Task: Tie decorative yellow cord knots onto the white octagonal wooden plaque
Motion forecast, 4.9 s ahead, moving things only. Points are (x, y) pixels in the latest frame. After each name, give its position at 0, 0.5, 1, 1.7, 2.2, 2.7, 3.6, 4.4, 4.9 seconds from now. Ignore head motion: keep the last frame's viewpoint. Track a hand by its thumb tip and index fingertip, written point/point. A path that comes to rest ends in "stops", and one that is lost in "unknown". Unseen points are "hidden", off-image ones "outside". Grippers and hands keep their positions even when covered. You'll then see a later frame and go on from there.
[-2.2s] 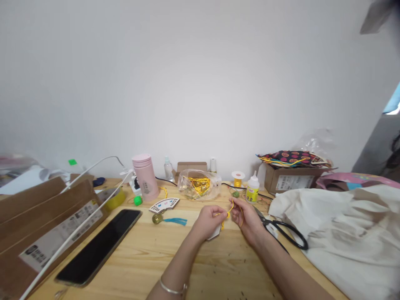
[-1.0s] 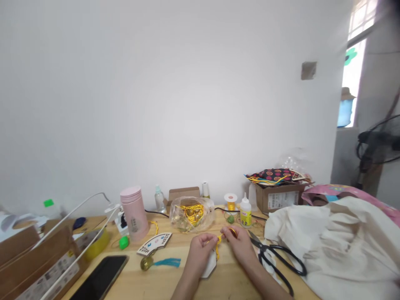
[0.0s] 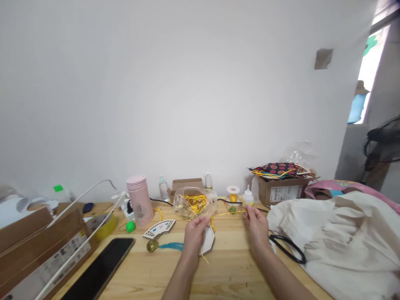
white octagonal wooden plaque: (208, 240) (211, 244) (212, 246) stops
yellow knotting cord: (213, 218) (216, 225) (219, 228) (220, 225) (218, 225) (218, 227) (218, 229) (218, 227) (218, 231)
left hand: (211, 216)/(211, 219) (218, 220)/(217, 225) (219, 224)/(219, 225) (219, 222)/(219, 224) (221, 223)/(222, 223) (218, 222)/(219, 227) (218, 223)/(215, 214) stops

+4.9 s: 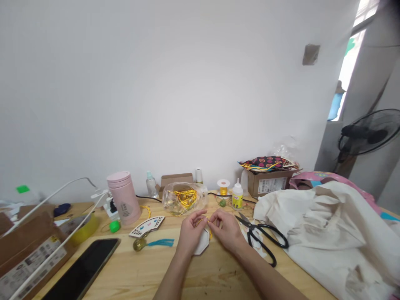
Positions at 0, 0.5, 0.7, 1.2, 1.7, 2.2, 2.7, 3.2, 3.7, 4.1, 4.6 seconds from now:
left hand: (209, 219)/(207, 211) (207, 218)/(208, 215) (209, 219)/(209, 218) (212, 222)/(212, 222) (208, 219)/(206, 221) (208, 220)/(207, 220) (209, 220)/(211, 224) (208, 221)/(209, 226) (206, 219)/(207, 224) (208, 219)/(206, 222) (210, 221)/(213, 220)
right hand: (211, 221)/(211, 223) (214, 217)/(214, 219) (214, 215)/(216, 215) (211, 218)/(213, 215) (221, 213)/(221, 210) (211, 216)/(209, 212) (212, 218)/(208, 222) (214, 220)/(211, 223) (215, 220)/(212, 223) (214, 219)/(213, 224) (215, 218)/(216, 223)

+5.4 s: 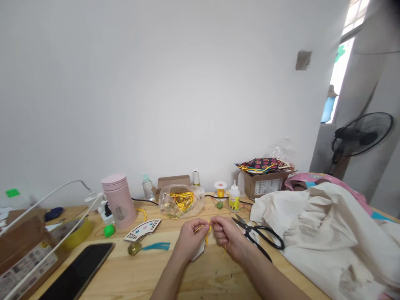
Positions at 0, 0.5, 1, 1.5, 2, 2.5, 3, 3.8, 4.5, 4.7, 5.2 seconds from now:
white octagonal wooden plaque: (199, 249) (199, 250) (200, 249) (201, 249) (200, 250) (199, 249) (200, 249) (199, 246) (197, 244) stops
yellow knotting cord: (209, 227) (208, 228) (209, 227) (209, 225) (207, 226) (207, 226) (210, 225) (207, 226) (207, 219) (206, 216) (206, 220)
left hand: (209, 225)/(211, 226) (208, 225)/(209, 227) (209, 226)/(210, 228) (211, 225)/(213, 223) (209, 225)/(213, 224) (209, 225)/(213, 224) (210, 225)/(214, 227) (208, 222)/(210, 225) (204, 219)/(206, 224) (197, 219)/(200, 220) (196, 217)/(198, 219)
right hand: (212, 220)/(214, 223) (211, 221)/(215, 225) (211, 221)/(218, 225) (212, 219)/(216, 223) (212, 219)/(214, 223) (212, 220)/(214, 224) (214, 216)/(214, 219) (220, 208)/(218, 209) stops

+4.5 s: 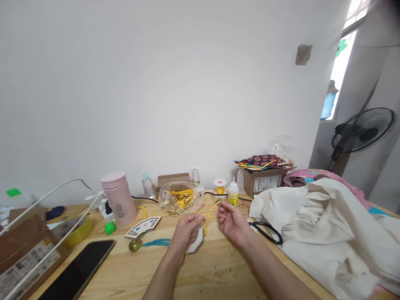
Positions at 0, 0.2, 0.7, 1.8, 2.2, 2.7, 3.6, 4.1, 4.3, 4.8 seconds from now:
yellow knotting cord: (206, 216) (205, 212) (205, 217) (205, 218) (206, 219) (204, 213) (201, 225) (206, 229) stops
left hand: (203, 216)/(205, 220) (196, 215)/(199, 217) (195, 214)/(197, 216) (202, 216)/(203, 221) (203, 217)/(204, 223) (203, 216)/(200, 211) (202, 219)/(203, 222) (202, 219)/(204, 226) stops
right hand: (220, 203)/(220, 204) (222, 202)/(222, 203) (220, 204)/(220, 205) (219, 205)/(218, 206) (219, 206)/(218, 206) (218, 206)/(217, 208) (204, 220)/(206, 232) (203, 219)/(205, 230) stops

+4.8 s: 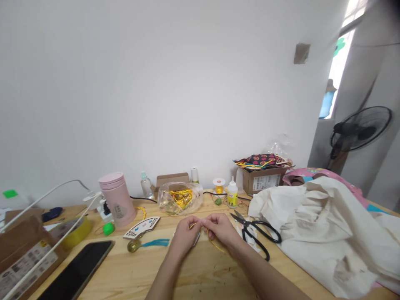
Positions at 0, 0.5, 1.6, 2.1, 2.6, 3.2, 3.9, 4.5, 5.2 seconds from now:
yellow knotting cord: (205, 229) (205, 229) (203, 221) (202, 220) (204, 222) (205, 220) (202, 217) (202, 219) (205, 222)
left hand: (202, 220)/(203, 228) (202, 220)/(203, 227) (203, 217)/(202, 224) (199, 213)/(197, 219) (206, 218)/(207, 221) (206, 220)/(206, 222) (204, 218)/(203, 221) (202, 219)/(203, 225) (204, 218)/(204, 227)
right hand: (201, 219)/(205, 228) (203, 221)/(204, 232) (207, 215)/(205, 220) (211, 213)/(210, 216) (211, 212)/(208, 213) (211, 212)/(208, 213) (202, 219)/(197, 217) (200, 226)/(197, 216) (202, 226)/(199, 221)

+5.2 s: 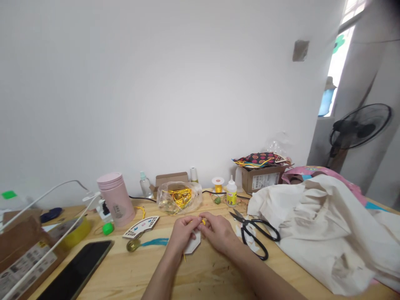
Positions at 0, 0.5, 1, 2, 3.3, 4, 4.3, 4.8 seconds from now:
left hand: (203, 217)/(203, 225) (204, 220)/(206, 226) (203, 222)/(206, 229) (203, 223)/(205, 231) (202, 223)/(205, 231) (201, 218)/(204, 217) stops
right hand: (201, 225)/(198, 220) (202, 227)/(203, 225) (204, 229)/(205, 225) (203, 228)/(205, 227) (203, 229)/(204, 228) (205, 221)/(202, 226) stops

